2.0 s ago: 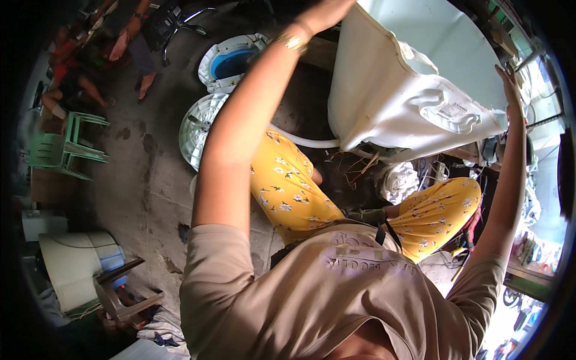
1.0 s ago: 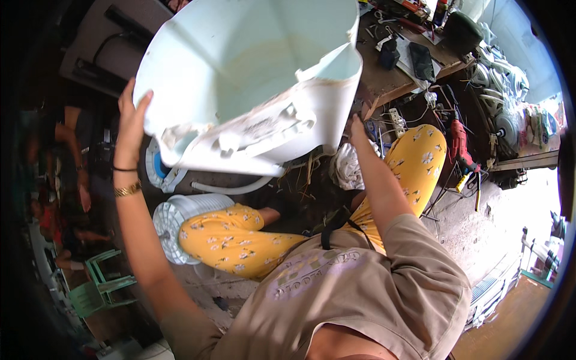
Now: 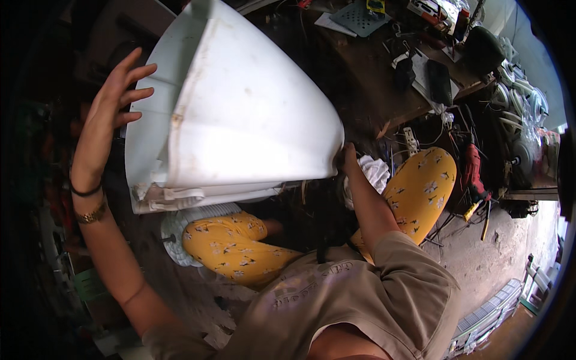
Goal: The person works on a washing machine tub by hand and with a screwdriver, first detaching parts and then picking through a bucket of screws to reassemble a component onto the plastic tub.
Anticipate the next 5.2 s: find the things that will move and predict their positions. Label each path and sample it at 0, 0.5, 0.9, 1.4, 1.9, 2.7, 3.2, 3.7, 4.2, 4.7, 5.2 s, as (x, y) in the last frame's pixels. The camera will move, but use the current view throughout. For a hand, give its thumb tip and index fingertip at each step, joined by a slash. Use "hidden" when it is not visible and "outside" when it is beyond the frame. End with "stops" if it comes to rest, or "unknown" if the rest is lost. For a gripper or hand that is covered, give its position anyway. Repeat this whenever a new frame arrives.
white plastic washing machine tub: (239, 117) (211, 139) (205, 140) (196, 149) (191, 146) (192, 149) (194, 148) (191, 152) stops
small black pouch: (404, 74) (404, 74) (404, 74) (404, 74) (404, 74) (412, 73) (467, 56) (457, 56) stops
yellow and black packet: (375, 5) (375, 5) (375, 5) (375, 5) (375, 5) (375, 5) (375, 5) (375, 5) outside (346, 5) (346, 5)
left hand: (115, 72)/(139, 58) (112, 122)/(106, 121) (103, 130)/(96, 130) (105, 142)/(96, 142) (102, 137)/(91, 138) (102, 142)/(92, 141) (101, 141)/(91, 139) (98, 145)/(88, 142) (98, 144)/(88, 141) stops
right hand: (347, 143)/(336, 143) (317, 154)/(319, 153) (309, 175)/(310, 173) (286, 186)/(288, 177) (282, 178)/(290, 165) (408, 83)/(421, 75) (461, 55)/(472, 56) (413, 25)/(416, 19) (372, 16)/(373, 8) outside (456, 65)/(456, 60)

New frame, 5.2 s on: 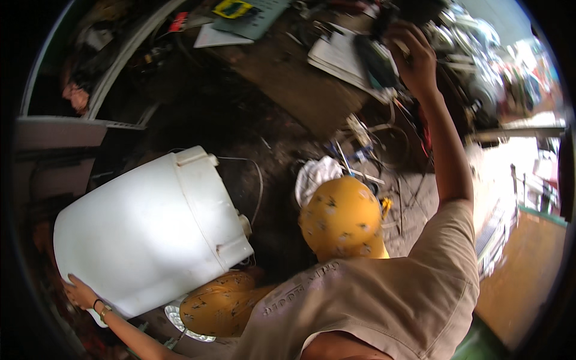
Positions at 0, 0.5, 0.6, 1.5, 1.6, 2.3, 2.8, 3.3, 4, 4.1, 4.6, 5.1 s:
white plastic washing machine tub: (151, 234) (140, 219) (139, 220) (143, 223) (144, 222) (138, 219) (152, 207) (162, 200) (145, 207) (144, 210) (146, 214) (156, 229)
cream ribbed spin basket: hidden (419, 311) (420, 313) (439, 323) (439, 323) (439, 323) (439, 323) (439, 323) (419, 316) (420, 314) (420, 311) (442, 291)
bunch of thin metal rods: (409, 200) (409, 200) (409, 200) (409, 178) (414, 172) (424, 128) (434, 113) stops
left hand: (68, 274)/(60, 279) (58, 250)/(50, 259) (59, 249)/(52, 257) (63, 260)/(56, 268) (63, 258)/(57, 266) (59, 249)/(52, 257) (57, 247)/(47, 261) (59, 242)/(48, 252) (60, 235)/(52, 244) (59, 236)/(51, 245) (62, 232)/(52, 239) (69, 243)/(58, 249)
right hand: (396, 42)/(395, 36) (420, 271)/(433, 273) (408, 278)/(416, 284) (407, 201)/(412, 200) (413, 193)/(417, 193) (442, 173)/(449, 160) (423, 231)/(433, 222) (468, 338)/(461, 353) (441, 334)/(427, 342) (440, 334)/(430, 339) (446, 329)/(441, 328) (465, 310)/(461, 307)

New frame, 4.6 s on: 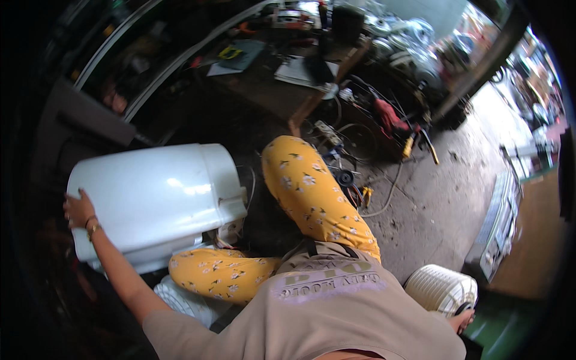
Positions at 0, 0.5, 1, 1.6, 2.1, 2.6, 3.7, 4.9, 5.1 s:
white plastic washing machine tub: (155, 200) (161, 213) (154, 206) (160, 206) (151, 211) (151, 210) (155, 208) stops
cream ribbed spin basket: (441, 292) (456, 263) (457, 202) (456, 140) (450, 137) stops
black round wheel part: (346, 178) (346, 178) (346, 178) (346, 178) (346, 178) (346, 178) (353, 132) hidden hidden
yellow-handled pliers: (367, 194) (367, 194) (367, 194) (367, 194) (367, 194) (367, 194) (367, 194) (361, 165) (363, 162)
left hand: (78, 192)/(65, 196) (80, 205)/(68, 208) (75, 201)/(63, 204) (73, 208)/(60, 211) (70, 208)/(56, 213) (69, 201)/(56, 207) (67, 198)/(52, 201) (67, 205)/(53, 208) (67, 201)/(53, 204)
right hand: (479, 303)/(473, 305) (491, 272)/(487, 272) (501, 194)/(499, 204) (487, 120)/(487, 129) (477, 123)/(490, 129) (372, 172)/(377, 158) (353, 147)/(368, 131) (356, 183)/(358, 171) (361, 178)/(358, 168)

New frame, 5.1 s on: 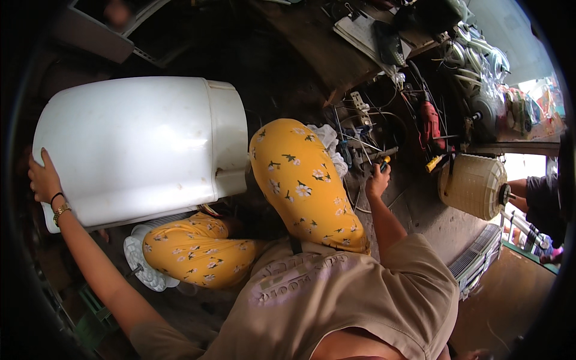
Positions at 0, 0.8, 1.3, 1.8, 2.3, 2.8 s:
bucket of screws: hidden hidden (404, 204) (406, 197) (405, 196) (389, 191)
left hand: (43, 149)/(30, 154) (44, 138)/(30, 142) (42, 143)/(29, 147) (43, 140)/(30, 144) (44, 140)/(31, 145) (45, 124)/(31, 128)
right hand: (373, 176)/(375, 164) (377, 154)/(378, 171) (408, 188)/(417, 179) (380, 183)/(391, 178) (377, 188)/(383, 185) (357, 180)/(366, 178)

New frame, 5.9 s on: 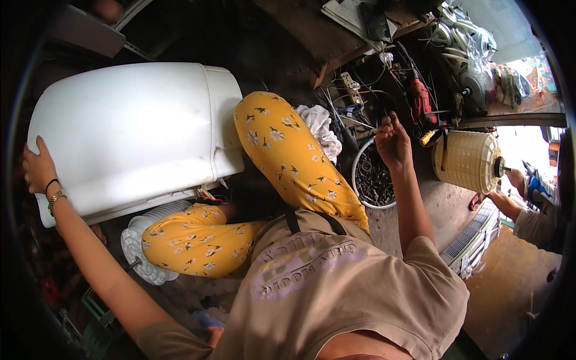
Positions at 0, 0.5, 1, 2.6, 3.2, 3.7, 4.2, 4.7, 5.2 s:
right hand: (398, 121)/(393, 113) (403, 128)/(402, 123) (403, 177)/(411, 169) (411, 177)/(402, 174) (410, 173)/(399, 175) (358, 172)/(376, 159) (360, 188)/(361, 170) (368, 204)/(366, 193) (387, 188)/(387, 187)

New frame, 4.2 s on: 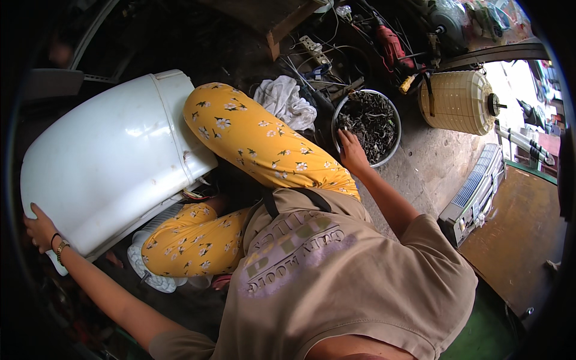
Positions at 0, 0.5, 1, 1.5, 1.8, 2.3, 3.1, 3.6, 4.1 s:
right hand: (345, 151)/(341, 131) (358, 165)/(354, 154) (376, 145)/(376, 144) (379, 150)/(380, 148) (375, 146)/(376, 144) (377, 146)/(380, 146) (409, 105)/(394, 103) (392, 111)/(385, 108) (350, 138)/(355, 124)

